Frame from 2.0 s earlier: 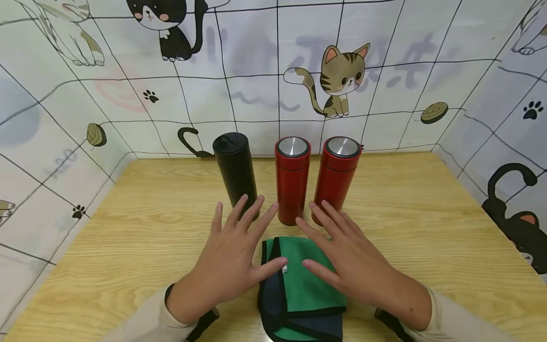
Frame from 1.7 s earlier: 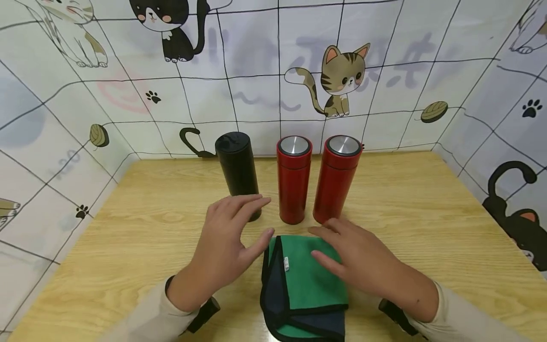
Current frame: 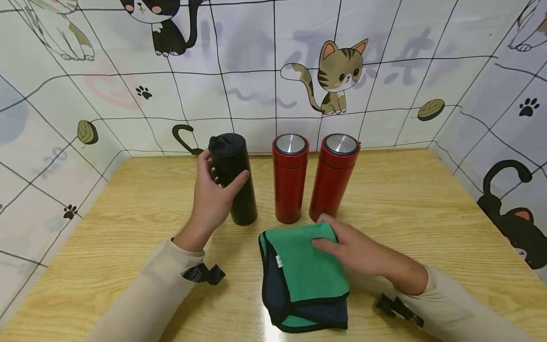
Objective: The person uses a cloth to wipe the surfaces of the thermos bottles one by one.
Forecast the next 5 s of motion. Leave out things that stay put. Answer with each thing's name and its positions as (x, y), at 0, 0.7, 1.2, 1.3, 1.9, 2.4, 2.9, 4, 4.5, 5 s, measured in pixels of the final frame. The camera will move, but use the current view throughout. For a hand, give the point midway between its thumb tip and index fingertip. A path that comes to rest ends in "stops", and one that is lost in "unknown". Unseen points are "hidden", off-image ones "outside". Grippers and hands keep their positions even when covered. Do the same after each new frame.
black thermos bottle: (237, 182) (245, 207) (272, 229) (277, 231) (289, 240) (290, 240) (288, 242) (286, 246) stops
green and navy cloth: (305, 276) (322, 250) (328, 244) (330, 241) (335, 238) (334, 233) (326, 233) (326, 236) (322, 248) (322, 248)
left hand: (237, 160) (248, 176) (281, 203) (286, 207) (302, 220) (300, 219) (300, 223) (297, 229) stops
right hand: (319, 242) (340, 215) (345, 213) (347, 214) (349, 218) (330, 224) (321, 223) (322, 227) (314, 232) (314, 233)

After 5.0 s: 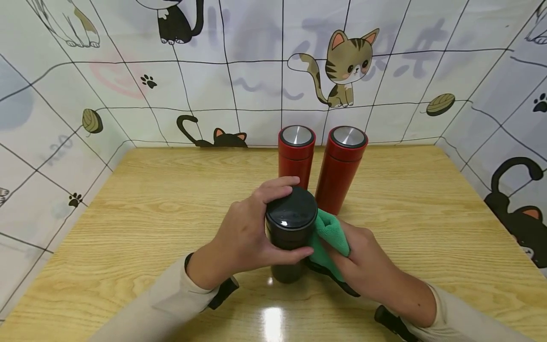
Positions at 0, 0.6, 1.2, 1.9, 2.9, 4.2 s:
black thermos bottle: (290, 239) (290, 238) (290, 238) (286, 233) (283, 231) (283, 228)
left hand: (304, 224) (305, 223) (295, 211) (291, 206) stops

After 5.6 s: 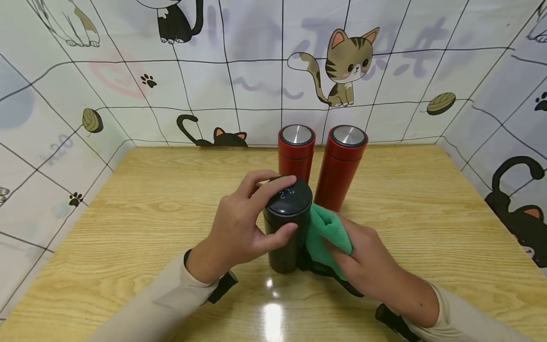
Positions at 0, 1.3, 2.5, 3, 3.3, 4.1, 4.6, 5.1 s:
black thermos bottle: (285, 228) (280, 224) (282, 221) (280, 219) (279, 219) (280, 222) (281, 225) (283, 227)
left hand: (297, 200) (279, 195) (286, 192) (286, 191) (287, 192) (279, 192) (288, 195) (296, 199)

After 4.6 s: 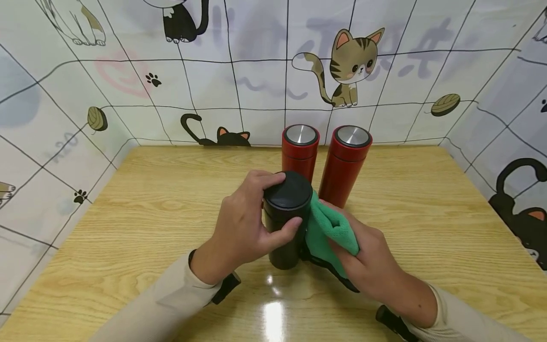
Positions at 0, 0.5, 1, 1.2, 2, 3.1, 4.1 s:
black thermos bottle: (285, 224) (287, 226) (287, 226) (287, 226) (288, 224) (295, 223) (259, 230)
green and navy cloth: (328, 236) (331, 234) (329, 235) (328, 238) (330, 235) (339, 239) (335, 224)
left hand: (293, 195) (301, 198) (297, 198) (291, 197) (295, 196) (307, 210) (292, 223)
right hand: (326, 221) (327, 221) (327, 222) (326, 222) (328, 222) (341, 211) (333, 218)

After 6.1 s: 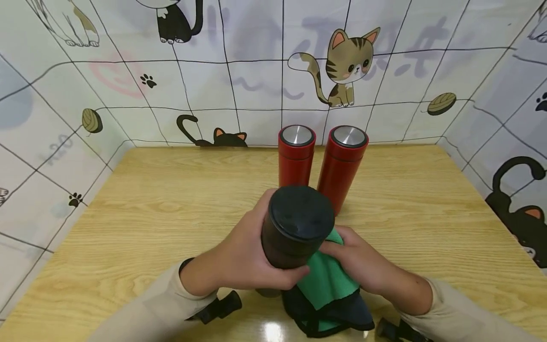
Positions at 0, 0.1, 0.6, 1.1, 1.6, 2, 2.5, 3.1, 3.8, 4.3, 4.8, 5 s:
black thermos bottle: (286, 249) (283, 247) (261, 223) (262, 222) (228, 184) (231, 170) (230, 171) stops
green and navy cloth: (328, 284) (328, 282) (327, 289) (322, 283) (317, 282) (317, 281) (318, 278) (319, 278) (320, 278) (321, 275) (338, 261) (342, 249)
red thermos bottle with silver top: (295, 170) (295, 170) (295, 170) (295, 170) (295, 170) (295, 170) (295, 170) (295, 170) (295, 170) (296, 173) (286, 197) (287, 207)
left hand: (307, 234) (304, 231) (269, 194) (276, 209) (238, 164) (234, 150) (234, 150) (219, 141) (295, 147) (297, 150) (284, 177) (285, 188)
right hand: (309, 243) (308, 242) (309, 251) (314, 248) (311, 249) (312, 250) (312, 247) (314, 246) (314, 245) (316, 242) (331, 226) (337, 217)

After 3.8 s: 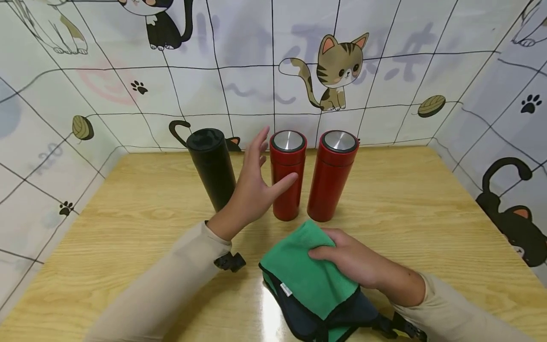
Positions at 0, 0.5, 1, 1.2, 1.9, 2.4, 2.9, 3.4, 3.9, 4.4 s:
green and navy cloth: (313, 282) (314, 280) (331, 265) (335, 253) (334, 238) (333, 244) (332, 245) (330, 241) stops
red thermos bottle with silver top: (287, 177) (285, 180) (273, 205) (274, 216) (291, 244) (290, 246) (287, 247) stops
left hand: (286, 152) (289, 155) (275, 183) (276, 194) (298, 222) stops
right hand: (307, 250) (309, 247) (324, 230) (329, 221) (328, 215) (324, 219) stops

